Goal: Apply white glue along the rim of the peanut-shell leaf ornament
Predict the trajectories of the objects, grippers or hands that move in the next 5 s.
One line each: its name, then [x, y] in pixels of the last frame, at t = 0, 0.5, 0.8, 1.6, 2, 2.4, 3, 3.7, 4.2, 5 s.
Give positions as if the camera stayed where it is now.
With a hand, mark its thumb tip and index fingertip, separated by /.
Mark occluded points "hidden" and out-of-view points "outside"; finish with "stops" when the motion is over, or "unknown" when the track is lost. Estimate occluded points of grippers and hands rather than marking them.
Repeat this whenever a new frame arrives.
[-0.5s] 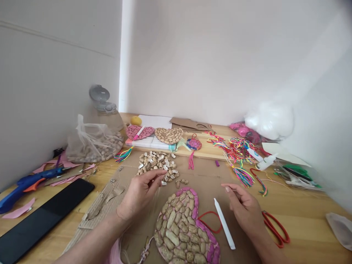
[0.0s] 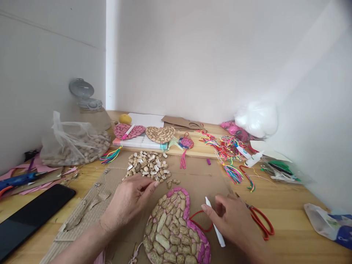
large peanut-shell ornament with pink tassel: [175, 232] [175, 232] [175, 232] [175, 232] [177, 230] [177, 212] [201, 199] [203, 197] [201, 200] [195, 200]
white glue pen: [215, 221] [217, 217] [217, 219] [211, 226] [211, 227] [222, 211] [229, 205] [225, 200] [222, 199] [223, 196]
left hand: [157, 185]/[152, 196] [156, 197]/[146, 211] [153, 197]/[151, 212] [136, 243]/[138, 249] [153, 227]/[150, 208] [160, 208]/[158, 187] [174, 179]/[184, 183] [175, 193]/[174, 185] [177, 198]/[176, 187] [169, 180]/[176, 182]
right hand: [204, 206]/[219, 216] [208, 199]/[213, 209] [208, 198]/[205, 203] [203, 208]/[204, 213] [204, 207]/[204, 213] [212, 200]/[211, 200] [216, 193]/[207, 186] [216, 192]/[208, 181] [212, 194]/[205, 184] [212, 193]/[204, 183]

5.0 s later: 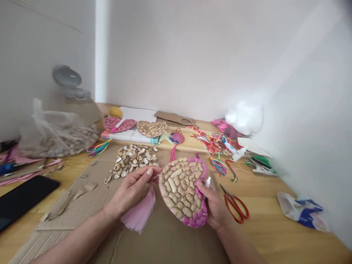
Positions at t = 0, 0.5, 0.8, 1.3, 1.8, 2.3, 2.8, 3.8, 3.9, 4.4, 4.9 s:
white glue pen: [207, 186] [212, 187] [212, 188] [214, 186] [212, 187] [211, 187] [211, 187] [209, 191] [207, 193] [204, 192] [211, 186]
left hand: [157, 170]/[164, 172] [160, 175]/[164, 171] [162, 178]/[166, 173] [156, 171]/[152, 164] [162, 179]/[165, 172] [162, 182]/[167, 171] [166, 192]/[170, 175] [156, 172]/[163, 169] [161, 178]/[168, 172] [169, 191]/[170, 170] [158, 174]/[164, 190]
right hand: [198, 182]/[192, 174] [201, 183]/[194, 174] [201, 183]/[194, 175] [202, 182]/[196, 174] [200, 182]/[193, 174] [200, 183]/[194, 173] [199, 183]/[194, 175] [198, 185]/[190, 176] [196, 185]/[189, 176] [193, 187]/[185, 180] [199, 181]/[196, 180]

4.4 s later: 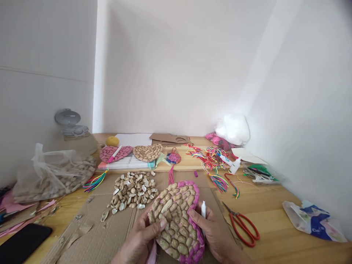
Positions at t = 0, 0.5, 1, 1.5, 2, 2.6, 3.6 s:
large peanut-shell ornament with pink tassel: [177, 220] [185, 216] [204, 210] [203, 219] [230, 195] [210, 219] [219, 208]
white glue pen: [203, 214] [209, 206] [226, 201] [231, 206] [261, 197] [247, 208] [254, 203]
left hand: [166, 219]/[167, 195] [155, 201]/[163, 219] outside [155, 258]/[157, 204] outside/[137, 247] [110, 248]/[126, 212] [118, 219]/[128, 204]
right hand: [191, 211]/[183, 203] [196, 203]/[194, 202] [215, 198]/[206, 184] [215, 202]/[202, 189] [240, 189]/[223, 177] [225, 203]/[211, 186] [233, 196]/[217, 180]

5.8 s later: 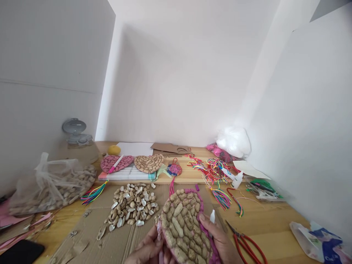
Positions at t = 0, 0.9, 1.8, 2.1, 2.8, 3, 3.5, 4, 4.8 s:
large peanut-shell ornament with pink tassel: [184, 227] [191, 226] [180, 239] [179, 240] [181, 236] [184, 234] [186, 230] [189, 226] [187, 231]
white glue pen: [212, 219] [213, 216] [205, 223] [204, 223] [206, 221] [208, 220] [210, 218] stops
right hand: [198, 214]/[187, 211] [198, 212]/[190, 207] [189, 221]/[186, 215] [188, 221]/[185, 216] [191, 217]/[186, 213] [192, 216]/[187, 211] [194, 213]/[188, 208] [196, 211]/[193, 206] [195, 215]/[191, 207]

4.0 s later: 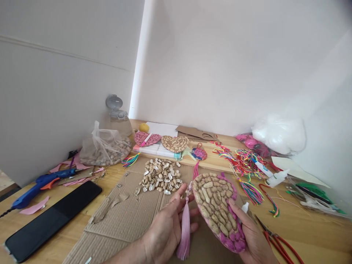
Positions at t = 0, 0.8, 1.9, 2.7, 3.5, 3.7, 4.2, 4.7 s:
large peanut-shell ornament with pink tassel: [217, 210] [216, 213] [217, 210] [217, 210] [220, 210] [221, 210] [215, 211] [208, 214]
white glue pen: [245, 210] [243, 210] [244, 210] [244, 209] [246, 209] [248, 209] [244, 211] [238, 212]
left hand: [180, 194]/[185, 185] [185, 196]/[185, 204] [184, 197]/[186, 199] [185, 196]/[180, 190] [177, 191]/[185, 198] [179, 191]/[185, 194] [184, 195]/[185, 190] [179, 193]/[188, 188]
right hand: [225, 198]/[219, 192] [225, 201]/[218, 193] [224, 201]/[219, 193] [225, 200]/[219, 194] [228, 200]/[221, 190] [229, 199]/[221, 190] [227, 201]/[221, 190] [221, 203]/[213, 197]

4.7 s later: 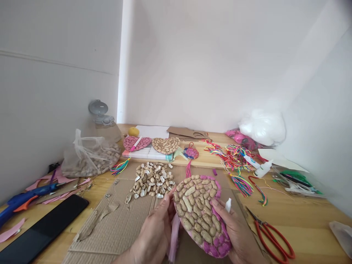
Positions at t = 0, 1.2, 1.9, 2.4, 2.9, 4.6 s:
large peanut-shell ornament with pink tassel: [200, 213] [208, 204] [202, 209] [197, 215] [191, 218] [190, 217]
white glue pen: [228, 207] [234, 204] [228, 205] [224, 210] [220, 214] [242, 234]
left hand: [170, 195]/[180, 188] [173, 201]/[184, 191] [171, 198]/[186, 197] [179, 204]/[182, 191] [183, 210]/[178, 191] [184, 215]/[181, 191]
right hand: [212, 200]/[205, 195] [217, 194]/[212, 185] [214, 197]/[206, 191] [208, 203]/[204, 201] [204, 207]/[200, 206] [229, 228]/[216, 209]

